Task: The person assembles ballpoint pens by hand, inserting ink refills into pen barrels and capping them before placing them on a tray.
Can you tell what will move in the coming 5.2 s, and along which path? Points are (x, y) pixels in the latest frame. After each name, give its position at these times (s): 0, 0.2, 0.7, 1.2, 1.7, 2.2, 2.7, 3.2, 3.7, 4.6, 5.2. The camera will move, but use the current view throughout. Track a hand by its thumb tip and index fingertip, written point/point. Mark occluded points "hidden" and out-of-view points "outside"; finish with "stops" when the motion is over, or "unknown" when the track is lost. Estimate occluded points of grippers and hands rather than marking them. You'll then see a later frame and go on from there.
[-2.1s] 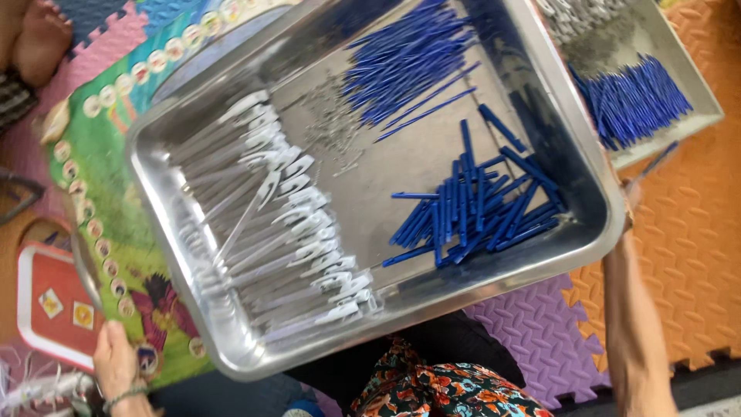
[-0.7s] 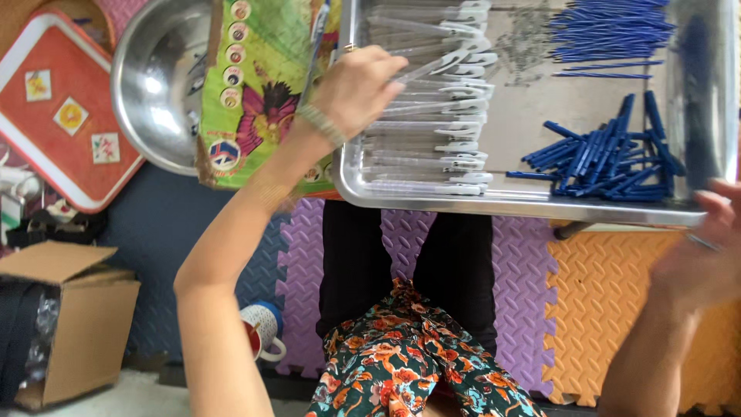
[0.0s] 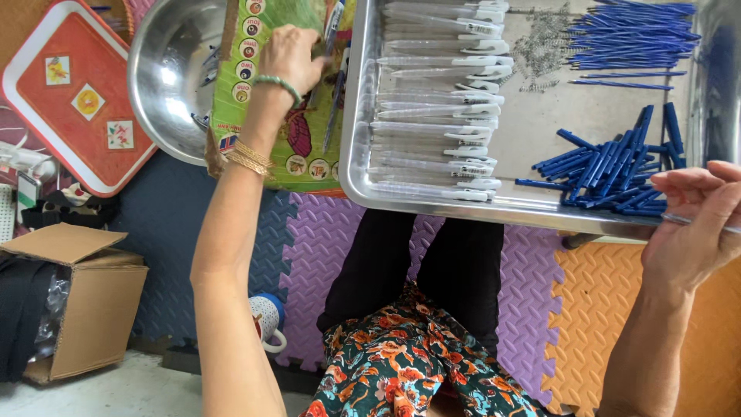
clear pen with blue top: (700, 224) (711, 225) (654, 177) (601, 138) (603, 133) (516, 182) (614, 11) (606, 29) (617, 45) (636, 70) (657, 71)
white-clip ballpoint pen: (330, 32) (321, 22) (442, 92) (461, 111) (465, 119) (459, 116) (350, 24) (462, 142) (451, 153) (522, 77) outside
left hand: (322, 60)/(309, 49) (311, 59)/(318, 52) (436, 113)/(451, 88) (453, 127)/(480, 94) (458, 132)/(486, 92) (454, 128)/(472, 84) (358, 37)/outside (473, 145)/(502, 89) (465, 156)/(504, 100) (509, 83)/(536, 75) (507, 10)/(522, 8)
right hand: (739, 184)/(709, 165) outside/(703, 178) (542, 137)/(540, 121) (493, 98)/(505, 103) (499, 100)/(512, 113) (470, 110)/(476, 119) (516, 44)/(503, 22) (513, 64)/(511, 79) (683, 9)/(656, 53) (602, 49)/(558, 63) (614, 49)/(601, 56)

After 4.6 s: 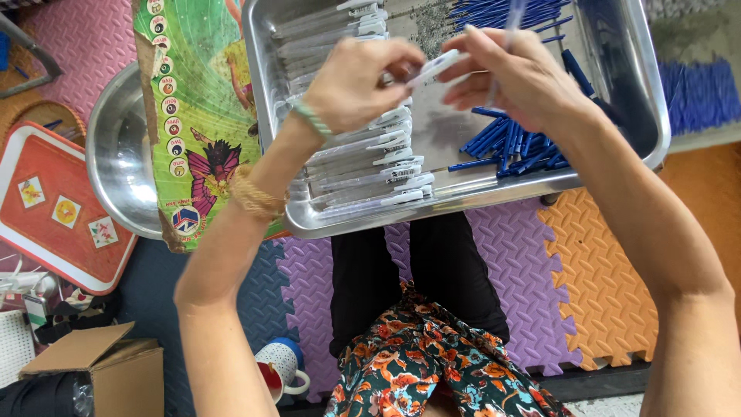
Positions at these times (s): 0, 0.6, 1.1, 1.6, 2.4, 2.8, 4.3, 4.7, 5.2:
clear pen with blue top: (507, 41) (531, 33) (554, 4) (539, 53) (521, 118) (550, 113) (563, 116) (608, 107) (501, 145)
white-clip ballpoint pen: (411, 79) (376, 10) (379, 15) (403, 28) hidden hidden hidden hidden hidden
white-clip ballpoint pen: hidden hidden hidden hidden hidden hidden (238, 142) (203, 153) (318, 162)
left hand: (405, 87)/(426, 71) (380, 22)/(391, 17) (356, 28)/outside (413, 42)/(414, 33) (265, 87)/(269, 60) (146, 174)/(141, 163) (254, 141)/(245, 154) (217, 146)/(213, 127) (324, 166)/(330, 122)
right hand: (467, 33)/(441, 54) (486, 26)/(478, 36) outside/(523, 7) unknown

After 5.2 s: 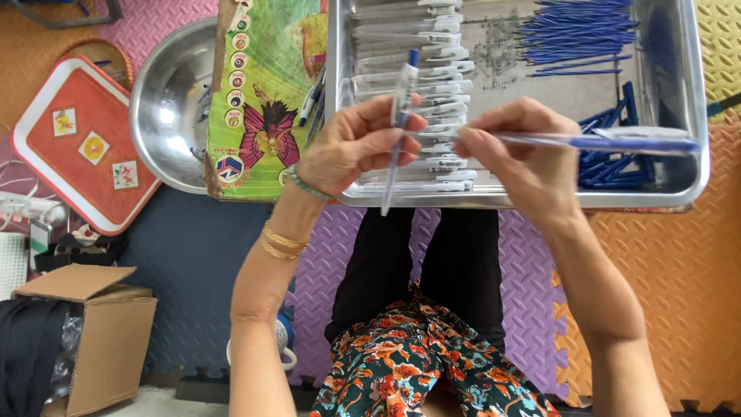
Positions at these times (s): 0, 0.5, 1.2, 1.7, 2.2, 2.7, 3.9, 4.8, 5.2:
clear pen with blue top: (585, 141) (562, 145) (617, 92) (590, 48) (632, 78) (558, 78) (589, 49) (549, 55) (533, 85)
white-clip ballpoint pen: (399, 130) (429, 140) (436, 144) (448, 190) (442, 142) (453, 71) (407, 77) hidden hidden
left hand: (400, 136)/(414, 98) (434, 150)/(444, 111) (440, 157)/(454, 117) (458, 197)/(490, 127) (456, 152)/(480, 108) (485, 87)/(476, 85) (359, 90)/(367, 59) (327, 341)/(326, 335) (289, 377)/(281, 384)
right hand: (460, 133)/(469, 123) (454, 124)/(471, 121) (514, 100)/(493, 98) (551, 56)/(534, 87) (606, 108)/(600, 101) (529, 99)/(513, 96) (587, 71)/(595, 69) (564, 76)/(572, 66) (550, 92)/(557, 80)

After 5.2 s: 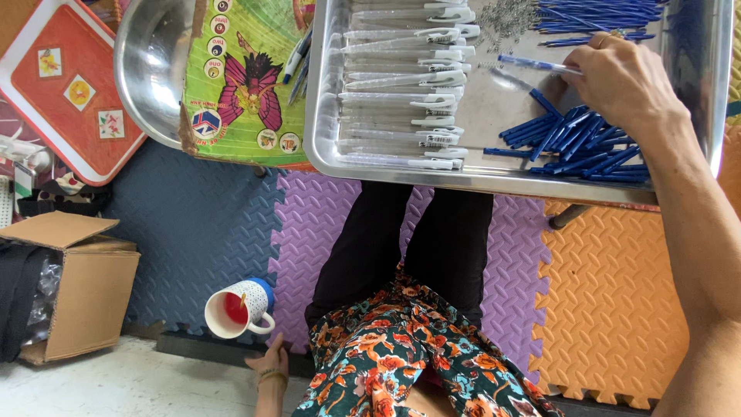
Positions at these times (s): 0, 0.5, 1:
clear pen with blue top: (544, 66) (544, 46) (592, 31)
white and blue dotted mug: (239, 309) (235, 313) (221, 319)
left hand: (267, 344)/(259, 350) (278, 317)/(259, 319) (276, 315)/(264, 312)
right hand: (562, 75)/(572, 62) (560, 66)/(566, 58) (596, 53)/(598, 45)

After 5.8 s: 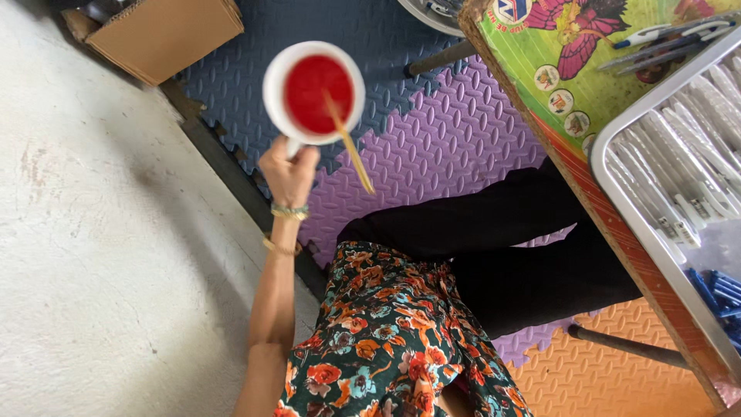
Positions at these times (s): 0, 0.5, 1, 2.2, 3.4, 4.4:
white and blue dotted mug: (314, 94) (276, 151) (305, 160) stops
left hand: (311, 152)/(310, 145) (288, 176)/(285, 181) (340, 185)/(326, 193) outside outside outside

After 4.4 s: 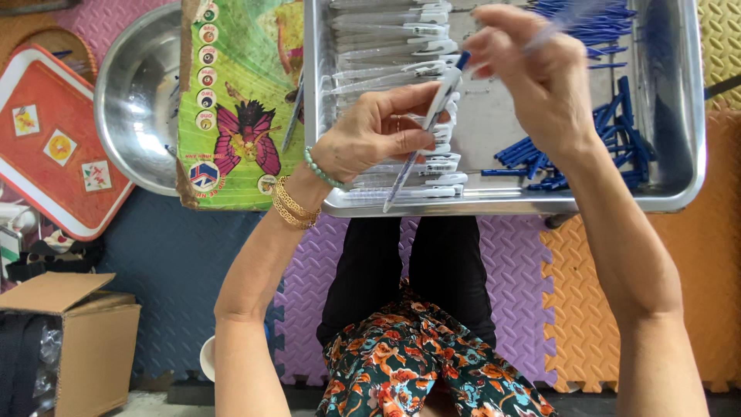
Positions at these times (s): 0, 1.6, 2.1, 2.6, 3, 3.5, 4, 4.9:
clear pen with blue top: (567, 21) hidden hidden hidden (560, 117) (588, 105) (477, 112) (592, 86)
white-clip ballpoint pen: (425, 130) (422, 90) (432, 23) (389, 106) (394, 132) (394, 132) (394, 132) hidden
left hand: (433, 143)/(448, 86) (428, 102)/(461, 70) (451, 26)/(454, 34) (398, 107)/(409, 93) (312, 43)/(318, 22) (295, 108)/(300, 91) (274, 119)/(289, 99) (273, 93)/(265, 63)
right hand: (489, 44)/(469, 41) (641, 4)/(615, 38) (637, 18)/(641, 40) unknown

